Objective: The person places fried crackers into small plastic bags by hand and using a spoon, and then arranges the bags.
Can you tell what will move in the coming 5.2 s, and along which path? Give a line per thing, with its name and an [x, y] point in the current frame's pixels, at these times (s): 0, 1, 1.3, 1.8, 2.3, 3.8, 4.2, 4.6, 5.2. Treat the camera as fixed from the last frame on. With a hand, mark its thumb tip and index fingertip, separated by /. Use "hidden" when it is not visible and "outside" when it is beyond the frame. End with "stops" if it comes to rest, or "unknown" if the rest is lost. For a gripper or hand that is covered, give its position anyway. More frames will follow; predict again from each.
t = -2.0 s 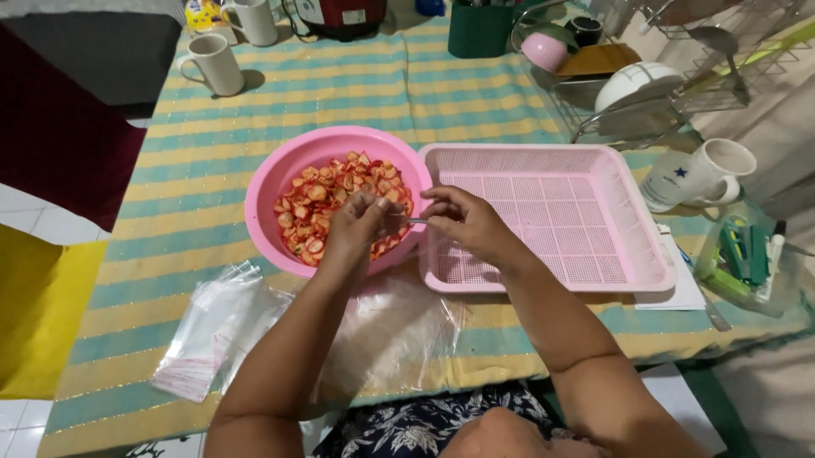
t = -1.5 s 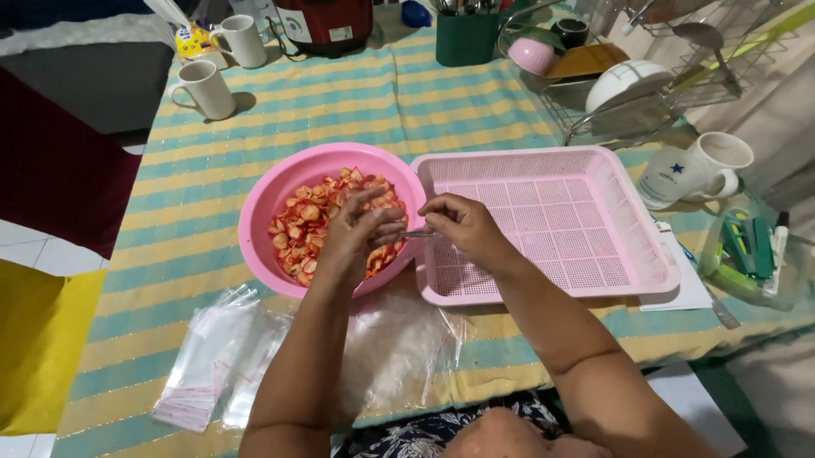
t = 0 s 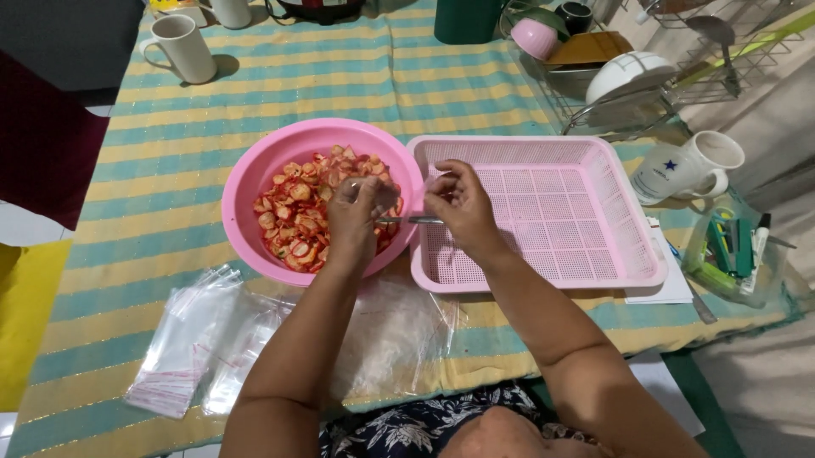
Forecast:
metal spoon: [402, 219] [391, 220] [388, 220] [397, 219] [397, 218] [412, 202] [410, 209] [412, 218] [402, 223]
small clear plastic bag: [400, 193] [405, 201] [398, 198] [351, 192] [347, 183] hidden [373, 196] [338, 185] [338, 183]
left hand: [373, 177]/[377, 187] [405, 195]/[377, 159] [394, 200]/[365, 156] [319, 170]/[301, 156] [305, 174]/[285, 162] [429, 280]/[451, 255] [373, 207]/[379, 176] [293, 170]/[285, 161] [298, 171]/[282, 162]
right hand: [426, 199]/[438, 167] [411, 227]/[400, 180] [415, 239]/[386, 205] [419, 232]/[401, 212] [423, 227]/[415, 214] [440, 208]/[428, 202] [445, 211]/[430, 209] [441, 214]/[426, 214] [429, 220]/[415, 223]

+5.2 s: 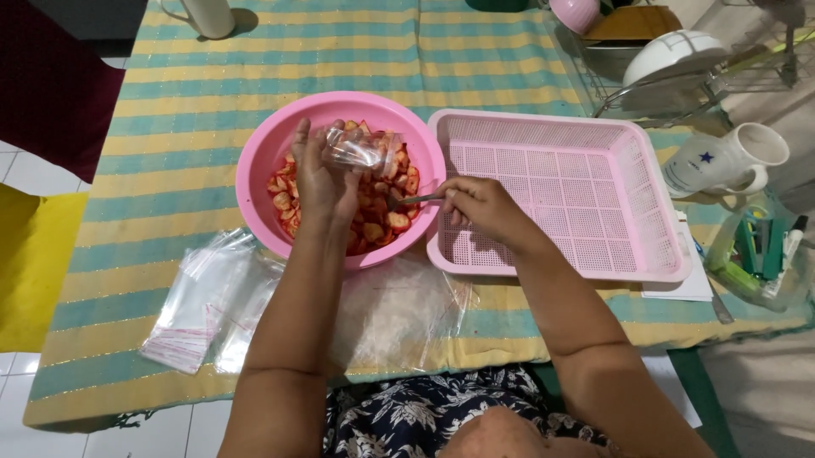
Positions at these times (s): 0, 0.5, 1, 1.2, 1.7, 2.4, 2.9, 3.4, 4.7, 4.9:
metal spoon: [424, 197] [418, 199] [453, 173] [457, 170] [445, 171] [457, 139] [451, 172] [430, 199] [439, 192] [440, 190]
small clear plastic bag: [360, 150] [361, 149] [354, 147] [361, 150] [382, 165] [363, 146] stops
portion of red-edged fried crackers: hidden [377, 208] [404, 172] [407, 165] [396, 169] [372, 152] [366, 152] stops
left hand: [321, 135]/[304, 124] [321, 137]/[303, 127] [312, 137]/[293, 129] [324, 133]/[303, 125] [356, 136]/[343, 128] [333, 135]/[325, 131] stops
right hand: [453, 195]/[438, 198] [460, 186]/[446, 187] [512, 162]/[496, 160] [517, 158]/[502, 153] [498, 168]/[484, 158] [522, 162]/[513, 149] [495, 172]/[479, 161] [469, 192]/[450, 187] [483, 174]/[466, 170] [491, 171]/[475, 164]

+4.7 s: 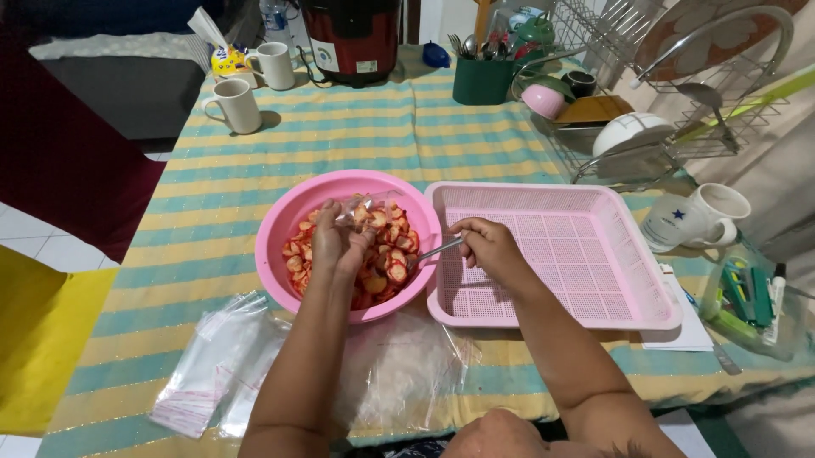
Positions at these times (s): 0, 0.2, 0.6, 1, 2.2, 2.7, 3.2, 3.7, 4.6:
metal spoon: [430, 252] [431, 250] [449, 239] [452, 231] [429, 210] [425, 208] [433, 199] [437, 204] [431, 231]
left hand: [335, 207]/[327, 205] [334, 206]/[327, 204] [333, 208]/[321, 205] [334, 211]/[321, 208] [349, 212]/[343, 206] [347, 215]/[342, 207] [350, 216]/[338, 204] [324, 206]/[334, 206] [330, 208]/[331, 204]
right hand: [468, 234]/[453, 232] [474, 231]/[460, 226] [494, 220]/[480, 212] [500, 212]/[489, 203] [472, 226]/[466, 212] [471, 228]/[465, 214] [477, 223]/[474, 209] [481, 223]/[475, 212] [464, 233]/[454, 215]

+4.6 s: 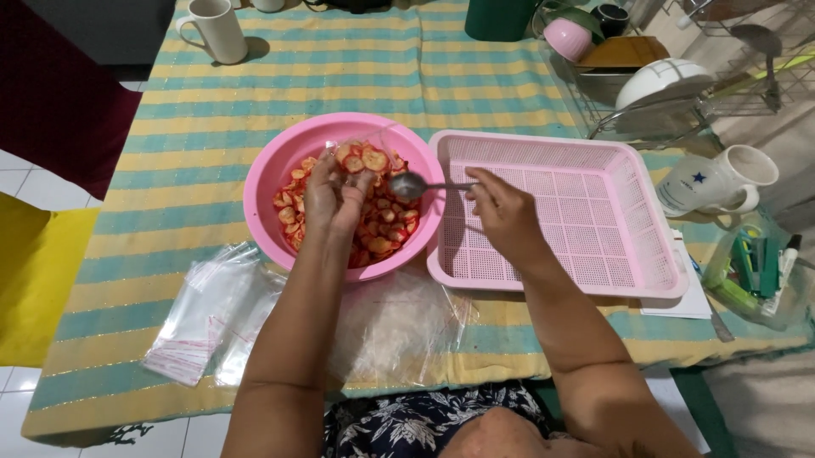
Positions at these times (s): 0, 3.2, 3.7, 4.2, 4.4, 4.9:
metal spoon: [438, 186] [428, 221] stops
small clear plastic bag: [360, 155] [368, 165] [382, 176] [401, 182] [411, 180] [425, 177]
portion of red-edged fried crackers: [362, 159] [367, 171] [381, 180] [401, 186] [411, 184] [424, 182]
left hand: [328, 156]/[330, 151] [340, 168]/[344, 157] [348, 173]/[352, 161] [372, 168]/[374, 154] [389, 162]/[388, 145] [406, 160]/[411, 147]

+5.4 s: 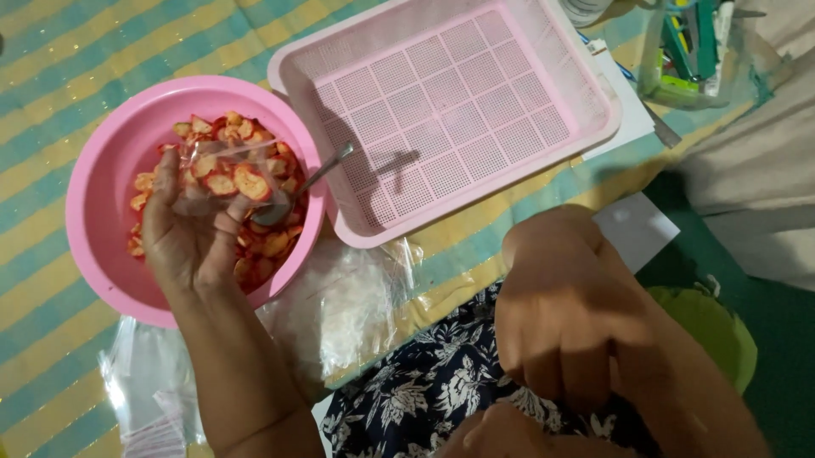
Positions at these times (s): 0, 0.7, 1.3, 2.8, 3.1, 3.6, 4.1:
small clear plastic bag: [230, 174] [224, 175] [228, 173] [232, 175] [230, 174] [204, 165] [243, 205]
portion of red-edged fried crackers: [233, 179] [230, 178] [231, 177] [234, 177] [232, 176] [209, 175] [257, 203]
left hand: [174, 181]/[174, 148] [172, 180]/[172, 149] [171, 178]/[173, 146] [173, 178]/[171, 147] [170, 178]/[166, 146] [166, 183]/[163, 162] [218, 195]/[194, 156]
right hand: [656, 396]/[653, 423] [615, 362]/[600, 362] [626, 363]/[618, 423] [609, 384]/[567, 400] [616, 397]/[630, 418] [451, 256]/[451, 250] [294, 197]/[275, 185]

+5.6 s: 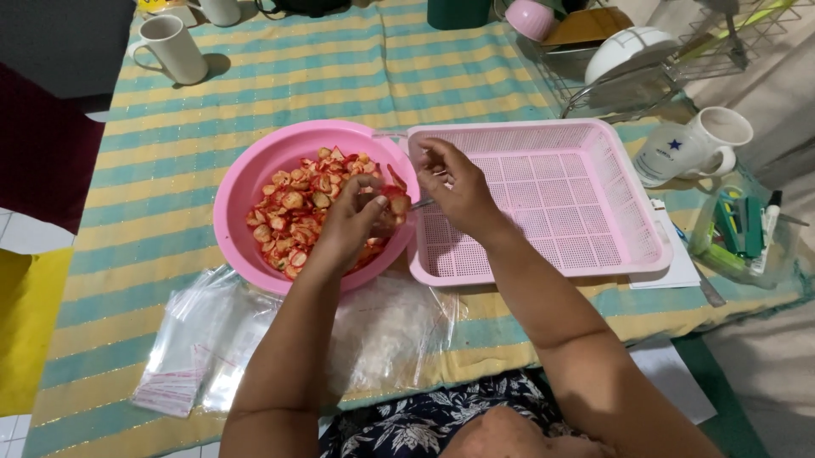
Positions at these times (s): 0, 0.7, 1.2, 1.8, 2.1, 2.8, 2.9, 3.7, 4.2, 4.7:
left hand: [384, 197]/[381, 182] [399, 223]/[382, 169] [394, 223]/[383, 176] [393, 208]/[385, 180] [389, 199]/[389, 185] [383, 206]/[383, 181] [385, 217]/[383, 178] [388, 220]/[377, 167] [380, 199]/[375, 171] [374, 195]/[368, 188]
right hand: [421, 174]/[422, 142] [415, 199]/[411, 150] [410, 202]/[404, 156] [417, 197]/[409, 157] [416, 197]/[409, 159] [420, 192]/[416, 152] [420, 191]/[418, 151] [415, 195]/[411, 155] [416, 197]/[410, 157] [412, 203]/[405, 159]

